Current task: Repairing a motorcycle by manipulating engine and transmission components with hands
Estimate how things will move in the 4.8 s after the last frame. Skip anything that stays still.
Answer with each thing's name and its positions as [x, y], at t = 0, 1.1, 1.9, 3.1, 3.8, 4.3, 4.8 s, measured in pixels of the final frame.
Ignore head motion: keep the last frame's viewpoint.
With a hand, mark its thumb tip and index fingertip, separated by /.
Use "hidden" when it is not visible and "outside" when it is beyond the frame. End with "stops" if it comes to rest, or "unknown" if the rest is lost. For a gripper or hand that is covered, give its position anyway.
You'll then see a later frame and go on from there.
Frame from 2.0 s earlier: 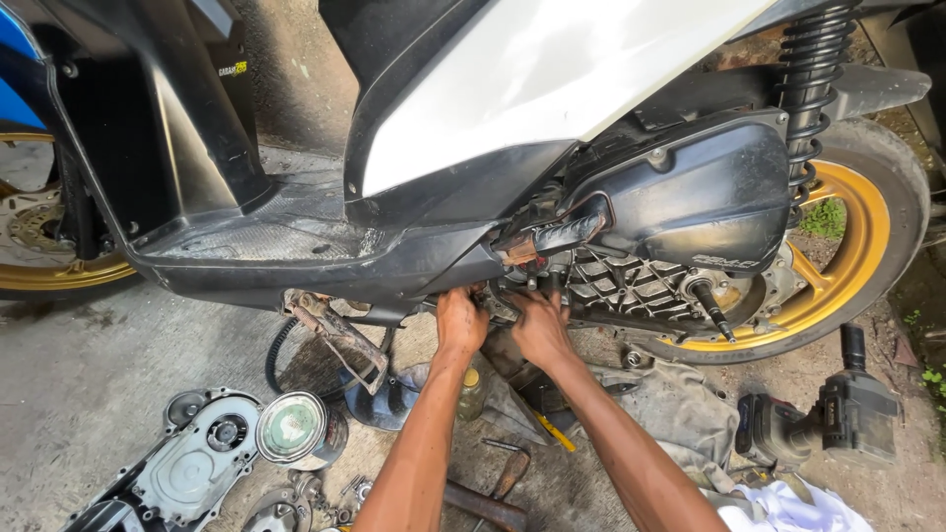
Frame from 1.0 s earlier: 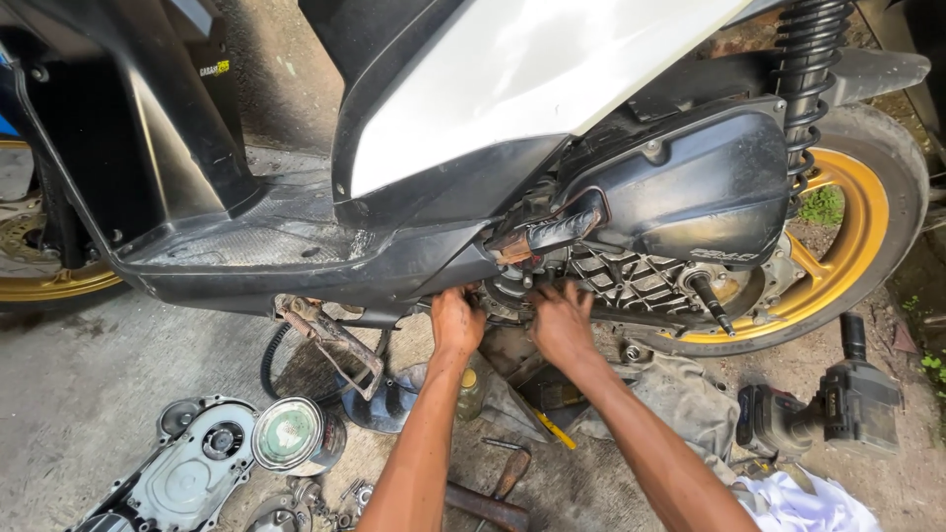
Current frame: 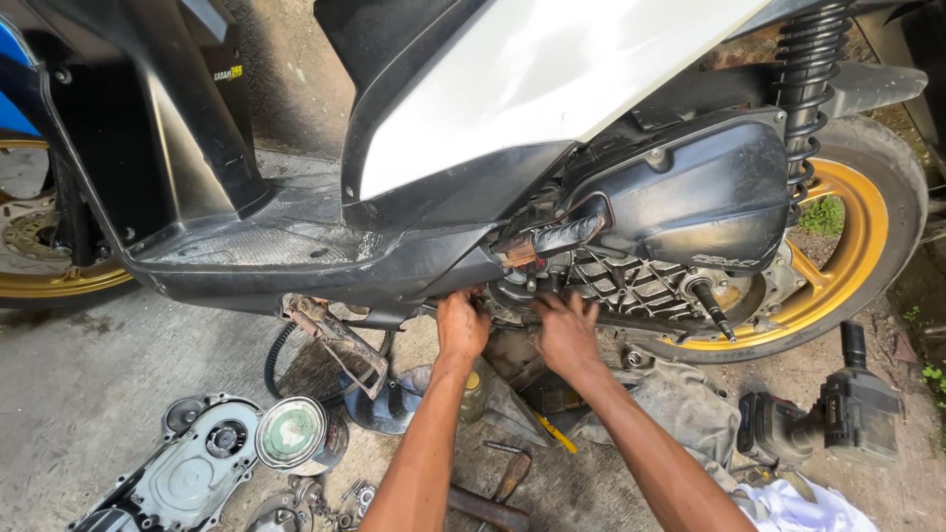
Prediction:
right hand: [546, 334]/[532, 309] [544, 333]/[531, 308] [533, 337]/[522, 309] [515, 324]/[518, 320] [509, 312]/[511, 316] [518, 318]/[518, 318] [523, 319]/[525, 313]

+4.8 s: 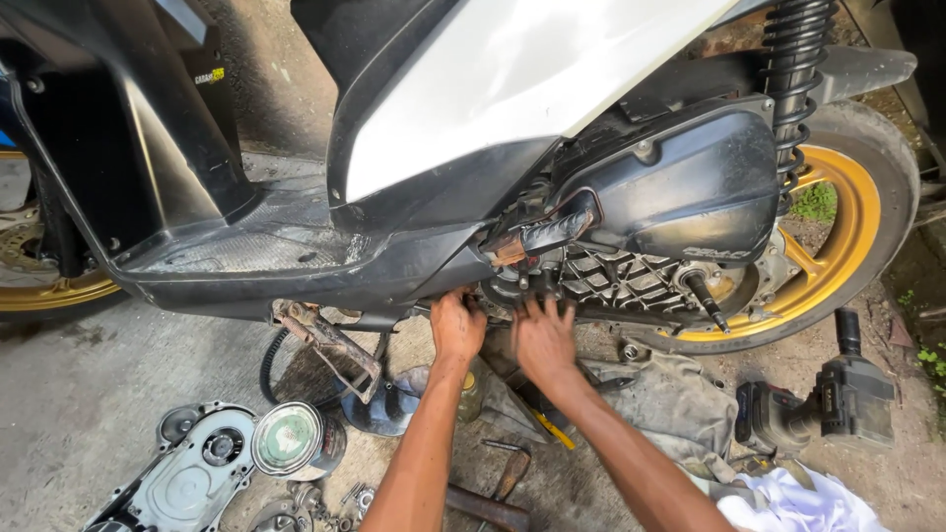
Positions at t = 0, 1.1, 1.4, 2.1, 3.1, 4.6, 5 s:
right hand: [516, 317]/[518, 311] [542, 324]/[543, 317] [551, 317]/[556, 309] [552, 314]/[555, 310] [530, 320]/[531, 307] [536, 333]/[526, 315] [537, 334]/[524, 316]

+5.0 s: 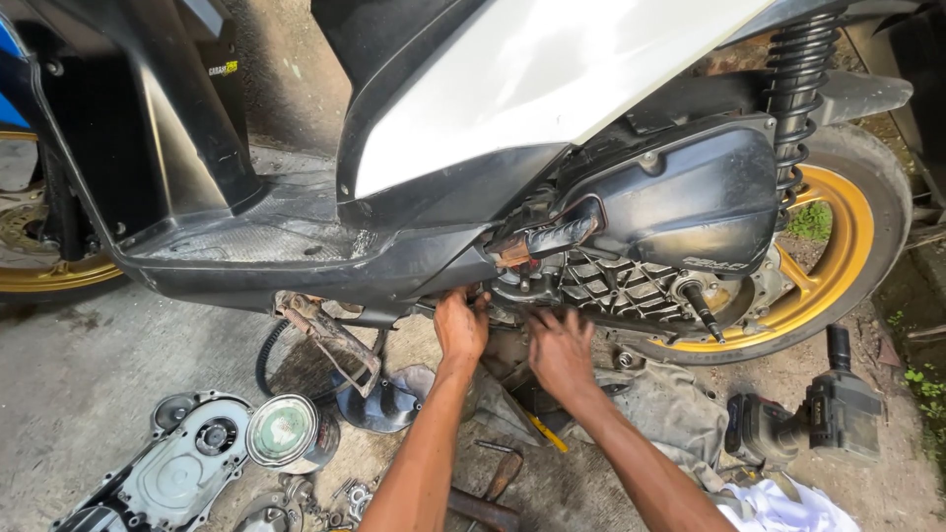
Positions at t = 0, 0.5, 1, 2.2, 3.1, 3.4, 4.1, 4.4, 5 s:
small metal gear with spring clip: hidden hidden hidden [481, 307] [503, 303] [512, 309] [506, 314] [504, 308] [517, 299]
left hand: [486, 295]/[479, 290] [480, 296]/[480, 295] [479, 296]/[480, 296] [468, 310]/[476, 295] [479, 303]/[478, 289] [493, 299]/[486, 296] [502, 314]/[497, 312] [504, 308]/[496, 312] [472, 294]/[473, 289]
right hand: [537, 338]/[525, 320] [542, 336]/[536, 318] [512, 336]/[508, 319] [495, 330]/[486, 297] [508, 320]/[510, 310] [512, 316]/[511, 312] [512, 322]/[514, 313] [514, 324]/[520, 298] [515, 309]/[517, 297]

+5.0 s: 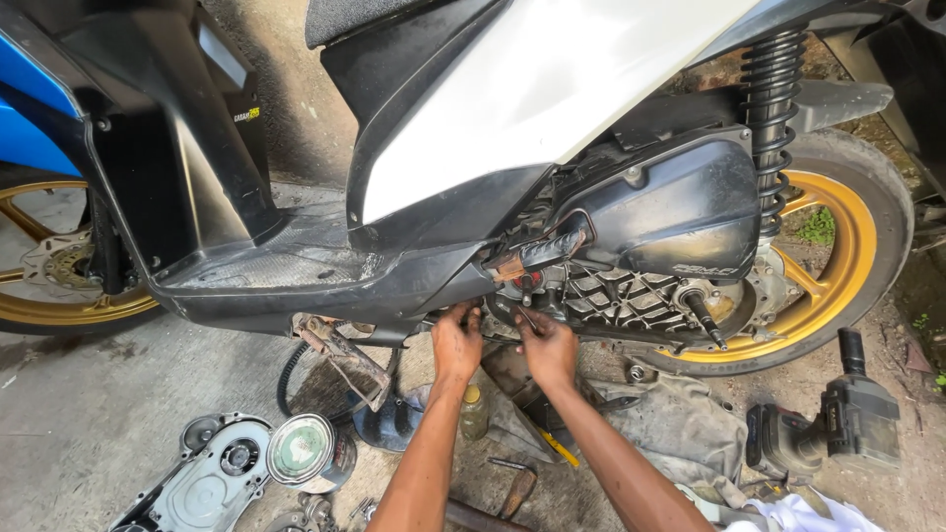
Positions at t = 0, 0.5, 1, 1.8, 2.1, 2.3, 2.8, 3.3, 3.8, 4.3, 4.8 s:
small metal gear with spring clip: [520, 315] [483, 320] stops
left hand: [475, 311]/[477, 307] [470, 314]/[481, 315] [466, 321]/[485, 307] [466, 323]/[487, 317] stops
right hand: [518, 324]/[520, 313] [483, 336]/[489, 313] [485, 341]/[496, 305] [487, 330]/[497, 314] [481, 328]/[493, 308] [483, 339]/[493, 310] [482, 322]/[489, 311] [487, 326]/[495, 311] [487, 330]/[489, 318] [490, 341]/[488, 321] [490, 330]/[491, 315]

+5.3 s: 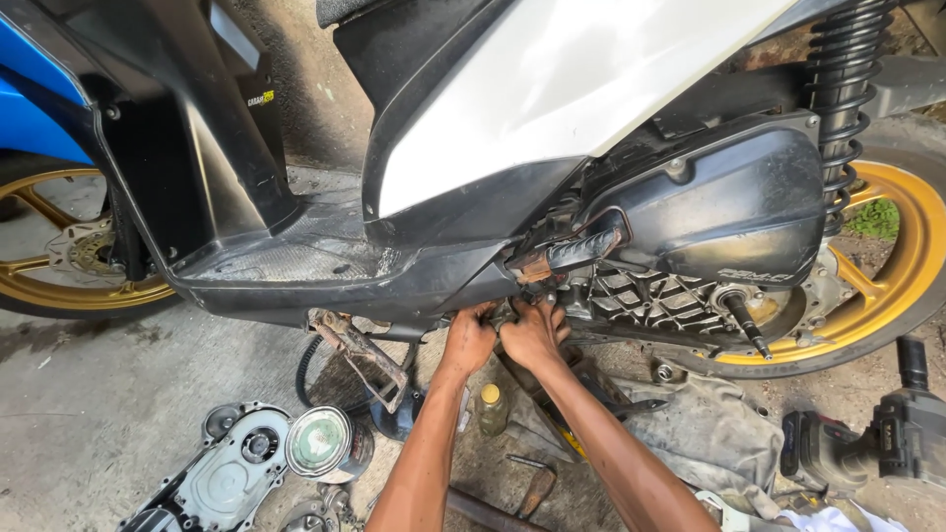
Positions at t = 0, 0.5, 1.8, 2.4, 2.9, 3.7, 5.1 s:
left hand: [486, 322]/[506, 308] [486, 322]/[507, 311] [487, 318]/[505, 307] [487, 323]/[504, 309] [486, 320]/[503, 306] [487, 320]/[503, 309] [523, 312]/[518, 305]
right hand: [510, 326]/[511, 304] [513, 341]/[510, 319] [514, 339]/[511, 324] [514, 321]/[515, 307] [508, 329]/[512, 316] [519, 333]/[519, 308] [535, 317]/[531, 312]

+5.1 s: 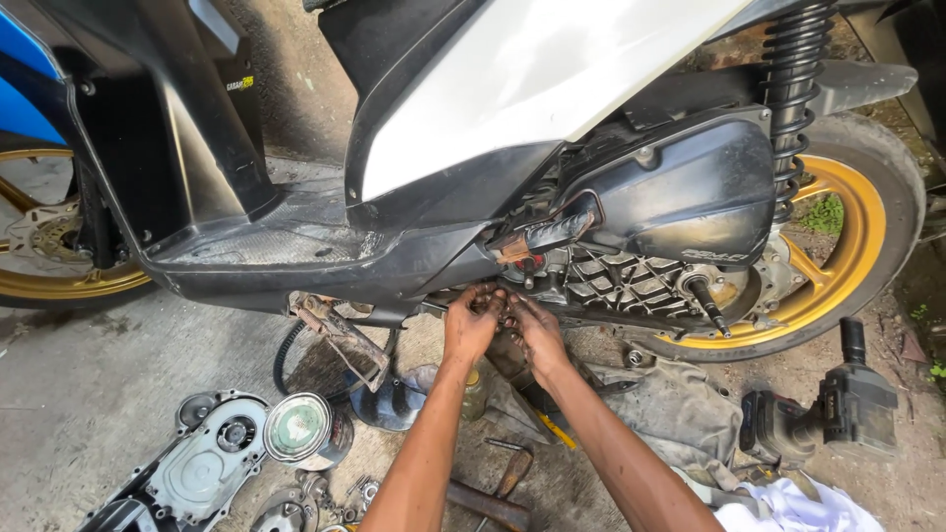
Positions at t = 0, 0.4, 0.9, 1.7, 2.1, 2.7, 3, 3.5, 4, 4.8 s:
left hand: [502, 296]/[498, 290] [499, 299]/[496, 296] [500, 294]/[500, 297] [471, 305]/[483, 284] [467, 308]/[486, 291] stops
right hand: [514, 301]/[510, 297] [513, 304]/[509, 301] [509, 302]/[511, 287] [496, 299]/[494, 286] [480, 306]/[493, 280] [483, 336]/[489, 293] [478, 315]/[468, 286] [481, 320]/[475, 293] [483, 308]/[480, 293] [488, 301]/[494, 288]

